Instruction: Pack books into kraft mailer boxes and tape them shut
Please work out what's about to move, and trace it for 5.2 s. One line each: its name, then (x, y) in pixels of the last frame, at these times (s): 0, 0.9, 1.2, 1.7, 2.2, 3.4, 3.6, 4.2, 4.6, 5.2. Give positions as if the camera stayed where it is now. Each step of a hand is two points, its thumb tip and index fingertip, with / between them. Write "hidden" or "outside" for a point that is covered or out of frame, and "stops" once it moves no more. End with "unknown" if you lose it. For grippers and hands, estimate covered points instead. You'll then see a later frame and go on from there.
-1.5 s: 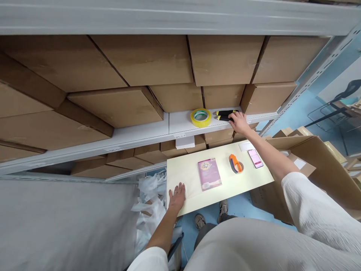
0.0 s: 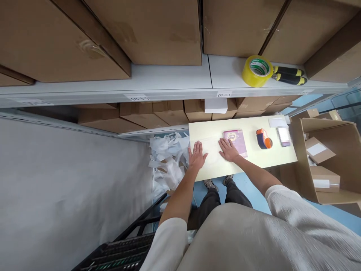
pink book in translucent wrap: (235, 143) (235, 143) (235, 143) (235, 143) (235, 143) (235, 143) (235, 143) (228, 142) (229, 148) (218, 149)
translucent white wrapping sheet: (198, 148) (198, 147) (194, 149) (191, 151) (178, 155) (162, 155) (167, 156) (156, 180) stops
left hand: (141, 154)/(136, 144) (144, 150)/(140, 141) (143, 152)/(139, 142) (141, 152)/(136, 142) (123, 161)/(126, 156) (96, 178)/(97, 172) (105, 172)/(107, 166) (154, 155)/(157, 149) (161, 154)/(162, 148) (147, 147)/(148, 147)
right hand: (154, 153)/(153, 143) (148, 153)/(147, 143) (148, 154)/(147, 143) (148, 154)/(147, 143) (149, 153)/(148, 142) (151, 152)/(150, 141) (151, 152)/(149, 141) (169, 148)/(168, 140) (175, 144)/(177, 137) (164, 144)/(162, 142)

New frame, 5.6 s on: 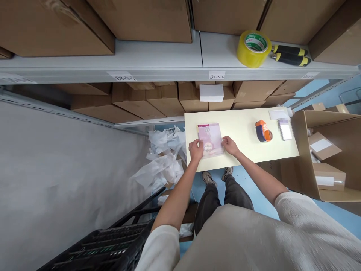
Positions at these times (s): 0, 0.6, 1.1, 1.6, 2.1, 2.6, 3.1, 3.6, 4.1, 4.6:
pink book in translucent wrap: (210, 140) (200, 136) (183, 122) (204, 139) hidden hidden hidden hidden hidden hidden
left hand: (135, 142)/(135, 142) (135, 148)/(133, 141) (128, 140)/(123, 132) (129, 146)/(128, 138) (138, 156)/(136, 148) (155, 182)/(150, 173) (134, 243)/(126, 233) outside outside outside
right hand: (158, 144)/(156, 141) (153, 145)/(154, 145) (143, 134)/(142, 135) (149, 141)/(147, 138) (158, 152)/(154, 149) (168, 168)/(163, 166) (142, 212)/(137, 213) outside outside outside

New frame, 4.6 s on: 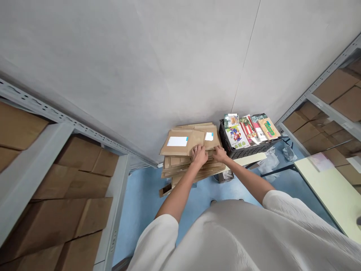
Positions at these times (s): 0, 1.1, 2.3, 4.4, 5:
kraft mailer box with white label: hidden hidden hidden (325, 215) outside
left hand: (142, 154)/(142, 149) (144, 155)/(138, 150) (144, 157)/(139, 150) (198, 151)/(196, 144) (232, 168)/(230, 163)

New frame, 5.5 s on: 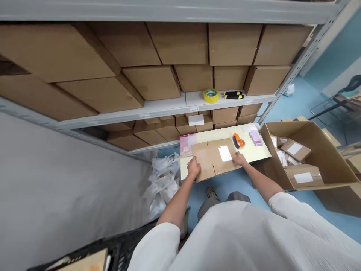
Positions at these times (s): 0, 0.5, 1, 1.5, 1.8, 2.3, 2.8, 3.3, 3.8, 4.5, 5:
kraft mailer box with white label: (215, 157) (213, 156) (212, 145) (206, 138) (205, 139) (201, 136) (200, 136) (200, 131) (207, 127) (209, 132) (210, 131)
left hand: (133, 164)/(131, 158) (143, 164)/(142, 158) (150, 164)/(148, 156) (144, 161)/(144, 155) (138, 150)/(137, 148) (141, 156)/(142, 153) (141, 156)/(142, 153) (134, 135)/(125, 133) (133, 128)/(123, 131) (133, 130)/(123, 132) (136, 131)/(125, 128)
right hand: (167, 159)/(169, 155) (166, 161)/(165, 155) (165, 158)/(164, 151) (162, 156)/(161, 151) (159, 145)/(158, 141) (155, 144)/(150, 136) (154, 140)/(152, 136) (153, 130)/(151, 130) (155, 128)/(152, 127) (166, 130)/(166, 134) (164, 128)/(165, 132)

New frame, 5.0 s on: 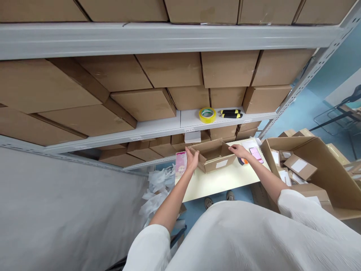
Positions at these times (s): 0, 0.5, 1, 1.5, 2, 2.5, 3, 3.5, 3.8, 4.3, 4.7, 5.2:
orange and blue tape dispenser: (243, 160) (243, 160) (243, 160) (243, 160) (243, 160) (243, 160) (243, 160) (243, 160) (243, 160) (241, 159) (238, 156) (220, 147)
left hand: (133, 152)/(122, 148) (134, 157)/(129, 149) (130, 158)/(129, 154) (131, 158)/(131, 155) (136, 159)/(133, 150) (140, 160)/(136, 151) (142, 165)/(138, 156) (142, 168)/(138, 159) (142, 168)/(141, 162) (142, 168)/(143, 166) stops
right hand: (163, 149)/(164, 153) (157, 154)/(157, 151) (159, 163)/(157, 156) (159, 156)/(159, 147) (157, 153)/(158, 145) (162, 153)/(162, 146) (163, 158)/(163, 151) (164, 160)/(163, 153) (164, 160)/(163, 153) (173, 161)/(173, 161) (177, 158)/(176, 158) (162, 158)/(161, 151)

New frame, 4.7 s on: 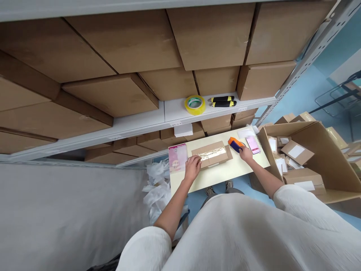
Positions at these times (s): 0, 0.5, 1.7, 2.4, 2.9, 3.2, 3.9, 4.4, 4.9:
orange and blue tape dispenser: (236, 145) (214, 145) (210, 152) (212, 149) (210, 146) (212, 145) (212, 146) (213, 149) (236, 144)
left hand: (135, 162)/(137, 160) (136, 161)/(138, 158) (136, 155)/(131, 149) (120, 161)/(112, 159) (123, 163)/(117, 162) (127, 163)/(122, 161) (129, 160)/(128, 156) (144, 166)/(137, 149) (143, 166)/(136, 149)
right hand: (173, 149)/(172, 148) (156, 152)/(155, 144) (157, 153)/(154, 149) (158, 153)/(156, 148) (160, 152)/(158, 148) (161, 152)/(159, 148) (161, 152)/(158, 148) (162, 151)/(158, 148) (179, 147)/(174, 144)

